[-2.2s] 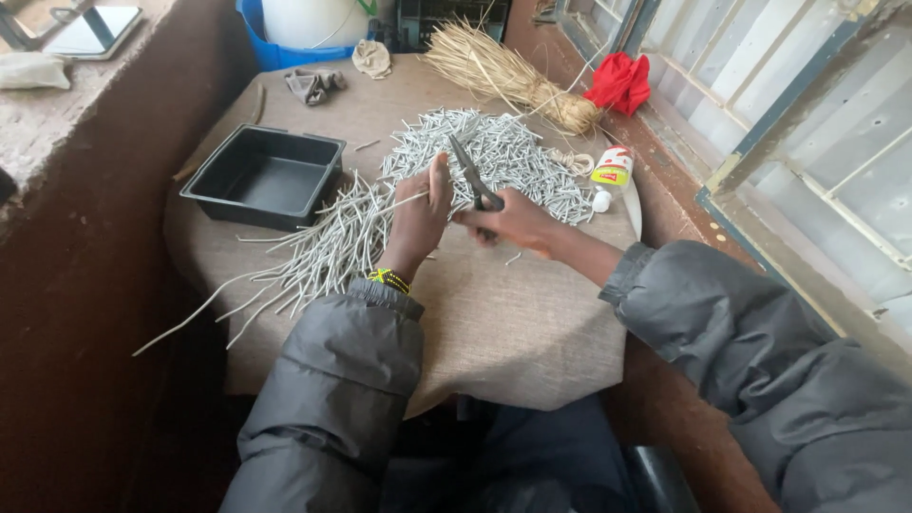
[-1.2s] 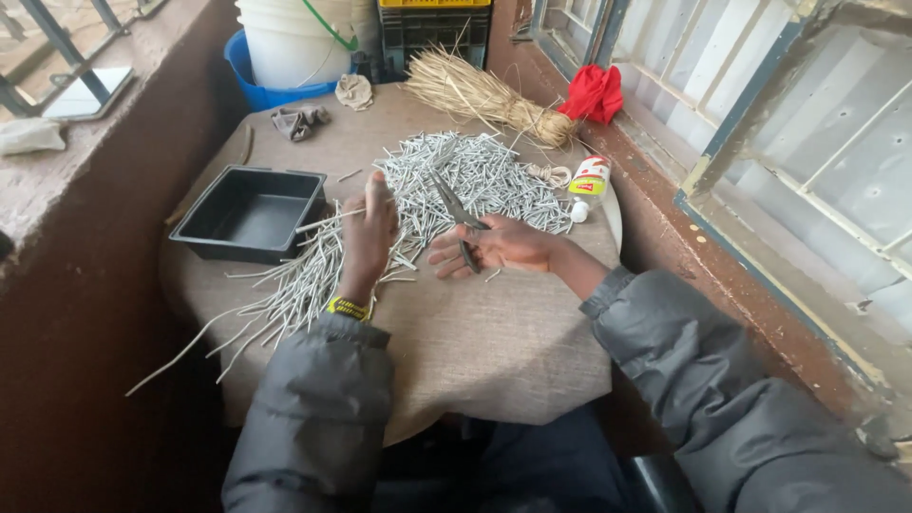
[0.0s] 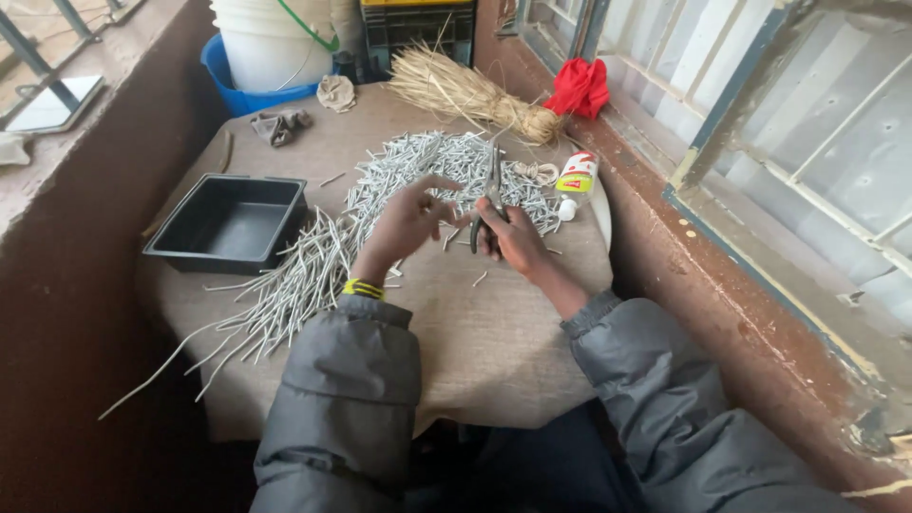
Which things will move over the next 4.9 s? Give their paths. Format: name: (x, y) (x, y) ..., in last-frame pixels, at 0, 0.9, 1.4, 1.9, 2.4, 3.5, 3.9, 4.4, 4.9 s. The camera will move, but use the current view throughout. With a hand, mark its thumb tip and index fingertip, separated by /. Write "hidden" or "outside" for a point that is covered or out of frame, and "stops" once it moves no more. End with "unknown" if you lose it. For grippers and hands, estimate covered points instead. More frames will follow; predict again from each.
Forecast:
dark-handled metal pliers: (493, 195) (482, 221) (455, 209) (447, 206) (430, 199) (433, 204) (433, 207) (427, 201) (422, 202)
gray wire length: hidden (369, 233) (386, 218) (398, 218) (375, 222) (368, 221) (361, 211) (354, 221) (346, 215)
left hand: (442, 204)/(459, 184) (358, 159)/(383, 231) (371, 170)/(421, 213) (433, 199)/(432, 200) (387, 176)/(412, 218) (384, 178)/(416, 218) (364, 176)/(405, 214) (357, 178)/(397, 211) (346, 181)/(390, 216)
right hand: (473, 196)/(475, 237) (484, 237)/(499, 263) (434, 224)/(452, 252) (429, 214)/(432, 234) (421, 217)/(417, 227) (412, 230)/(428, 253) (409, 242)/(417, 255) (416, 223)/(423, 244) (404, 225)/(414, 239)

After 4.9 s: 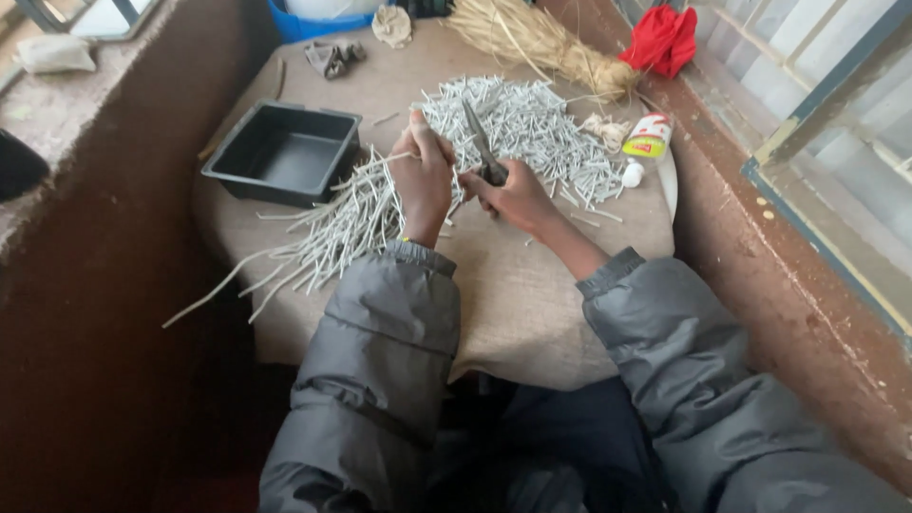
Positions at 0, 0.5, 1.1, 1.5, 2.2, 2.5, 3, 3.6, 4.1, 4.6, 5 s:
dark-handled metal pliers: (484, 151) (477, 150) (480, 150) (480, 152) (470, 151) (478, 150) (479, 159) (483, 164) (487, 176) (513, 155) (519, 149)
gray wire length: (408, 155) (424, 165) (432, 165) (434, 167) (423, 170) (431, 171) (394, 154) hidden hidden hidden hidden
left hand: (413, 118)/(452, 162) (434, 120)/(451, 159) (439, 119)/(460, 162) (438, 117)/(465, 170) (425, 124)/(447, 152) (435, 123)/(457, 156) (416, 111)/(424, 155) (363, 182)/(394, 167) (486, 169)/(510, 119) (461, 98)/(469, 127) (444, 93)/(465, 105)
right hand: (463, 174)/(471, 190) (462, 166)/(475, 199) (458, 169)/(476, 197) (457, 177)/(471, 203) (452, 184)/(466, 207) (453, 173)/(479, 199) (446, 172)/(451, 207) (471, 175)/(446, 197) (459, 194)/(447, 208) (499, 160)/(483, 183) (500, 157)/(476, 153)

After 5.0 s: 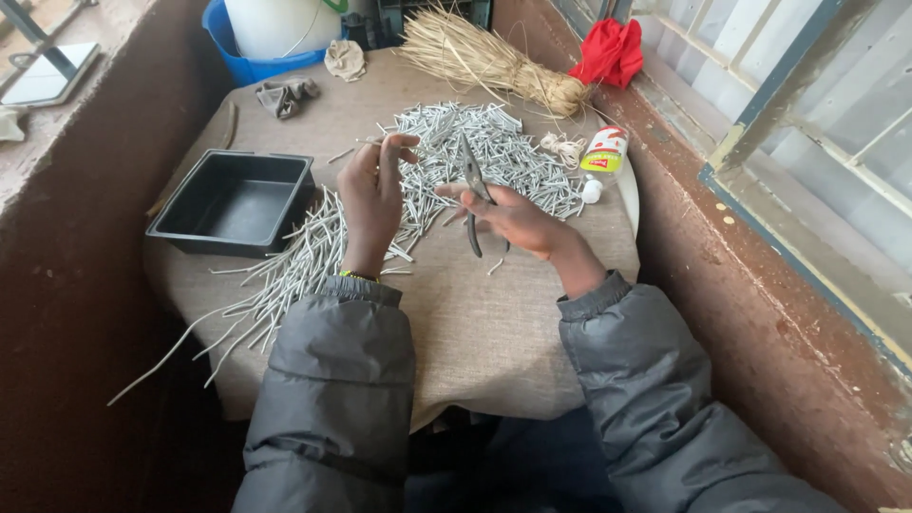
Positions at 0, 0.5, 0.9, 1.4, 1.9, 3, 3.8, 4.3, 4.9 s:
dark-handled metal pliers: (475, 181) (481, 197) (481, 201) (485, 173) (481, 184) (467, 174) (477, 173) (462, 175) (456, 171)
gray wire length: hidden hidden hidden (425, 186) (419, 178) (410, 177) (412, 180) (392, 195) (379, 191)
left hand: (390, 134)/(415, 143) (389, 129)/(414, 153) (397, 134)/(418, 160) (450, 168)/(462, 186) (437, 165)/(450, 183) (426, 161)/(450, 190) (421, 162)/(451, 192) (397, 152)/(437, 191) (383, 149)/(425, 186)
right hand: (455, 192)/(434, 187) (456, 207)/(448, 227) (460, 210)/(453, 226) (466, 174)/(460, 197) (455, 229)/(449, 212) (461, 203)/(450, 203) (455, 183)/(462, 214) (445, 198)/(460, 219) (446, 193)/(467, 223)

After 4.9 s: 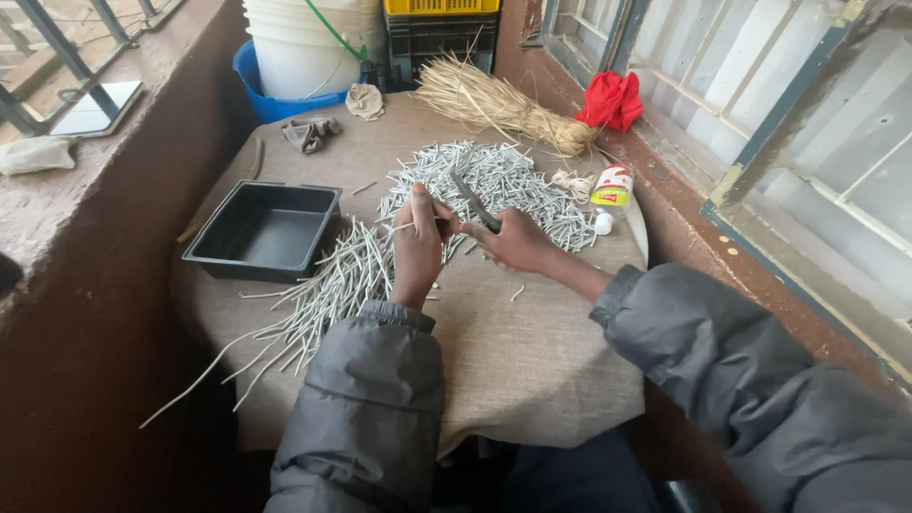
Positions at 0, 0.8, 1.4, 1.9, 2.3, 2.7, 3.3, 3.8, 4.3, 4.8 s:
dark-handled metal pliers: (477, 208) (483, 213) (485, 214) (482, 223) (498, 222) (590, 189) (564, 191) (511, 220) stops
gray wire length: (409, 225) (416, 234) (418, 232) (371, 223) hidden hidden hidden (429, 189) (431, 183) hidden
left hand: (414, 187)/(451, 222) (422, 193)/(454, 228) (424, 192)/(460, 229) (379, 188)/(419, 221) (337, 265)/(362, 237) (467, 239)/(470, 233) (470, 198)/(470, 190) (457, 174)/(444, 182) (455, 171)/(445, 184) (481, 183)/(469, 203)
right hand: (467, 229)/(487, 256) (458, 238)/(485, 260) (459, 229)/(485, 251) (460, 237)/(460, 256) (477, 227)/(466, 242) (576, 175)/(545, 183) (532, 196)/(518, 205) (493, 227)/(485, 237) (488, 231)/(488, 250) (479, 230)/(499, 262)

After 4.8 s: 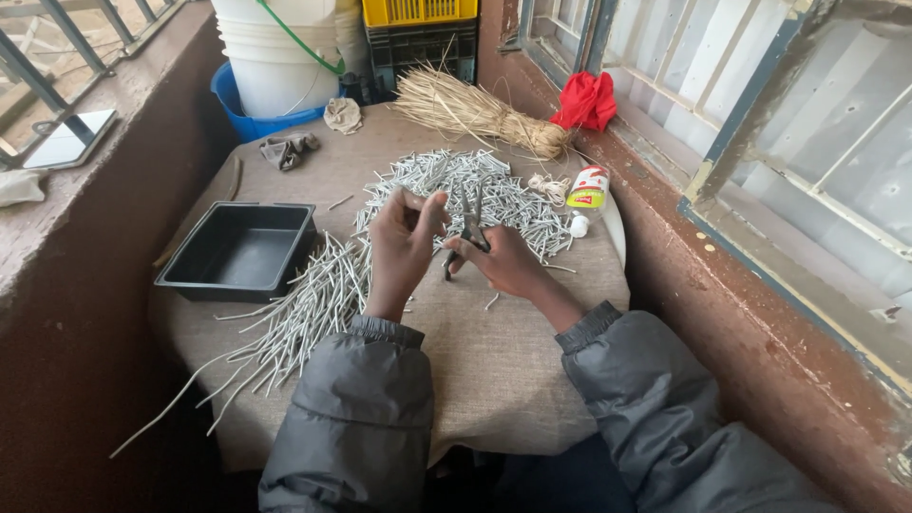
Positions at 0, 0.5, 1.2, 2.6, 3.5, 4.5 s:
dark-handled metal pliers: (472, 229) (451, 205) (450, 221) (454, 218) (448, 225) (453, 215)
left hand: (442, 195)/(432, 216) (429, 195)/(423, 218) (412, 199)/(434, 254) (430, 203)/(440, 261) (423, 207)/(432, 263) (421, 200)/(431, 254)
right hand: (446, 241)/(469, 272) (442, 219)/(447, 245) (428, 241)/(444, 263) (432, 242)/(454, 267) (438, 248)/(451, 268) (439, 241)/(458, 265)

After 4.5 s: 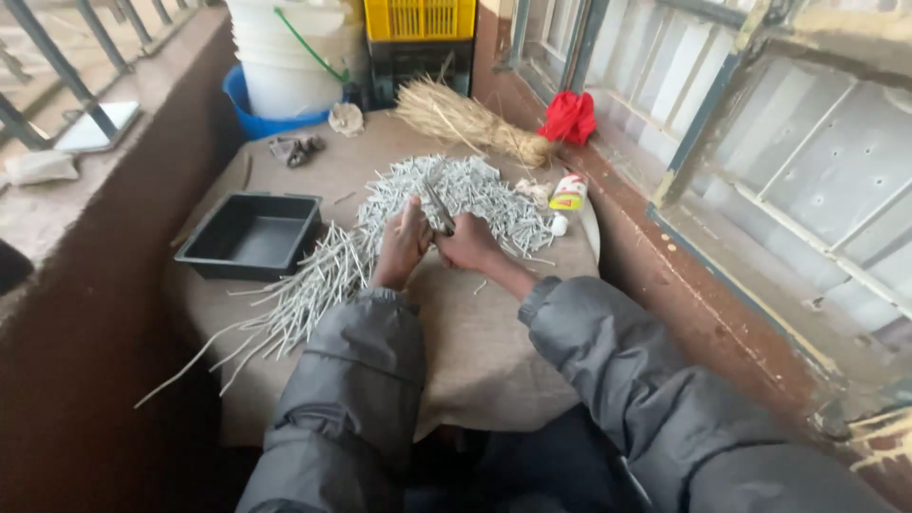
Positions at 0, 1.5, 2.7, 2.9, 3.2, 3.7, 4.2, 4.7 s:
dark-handled metal pliers: (442, 212) (433, 221) (434, 212) (431, 209) (439, 206) (421, 226) (420, 235) (422, 234)
left hand: (414, 196)/(421, 246) (393, 192)/(402, 242) (391, 189)/(395, 231) (380, 185)/(390, 231) (369, 185)/(380, 227) (361, 214)/(355, 237) (355, 258)/(352, 223) (421, 221)/(430, 209)
right hand: (428, 235)/(445, 258) (426, 223)/(433, 256) (426, 223)/(433, 253) (426, 225)/(430, 249) (426, 215)/(431, 248) (416, 234)/(423, 260) (417, 244)/(422, 267) (423, 245)/(433, 266)

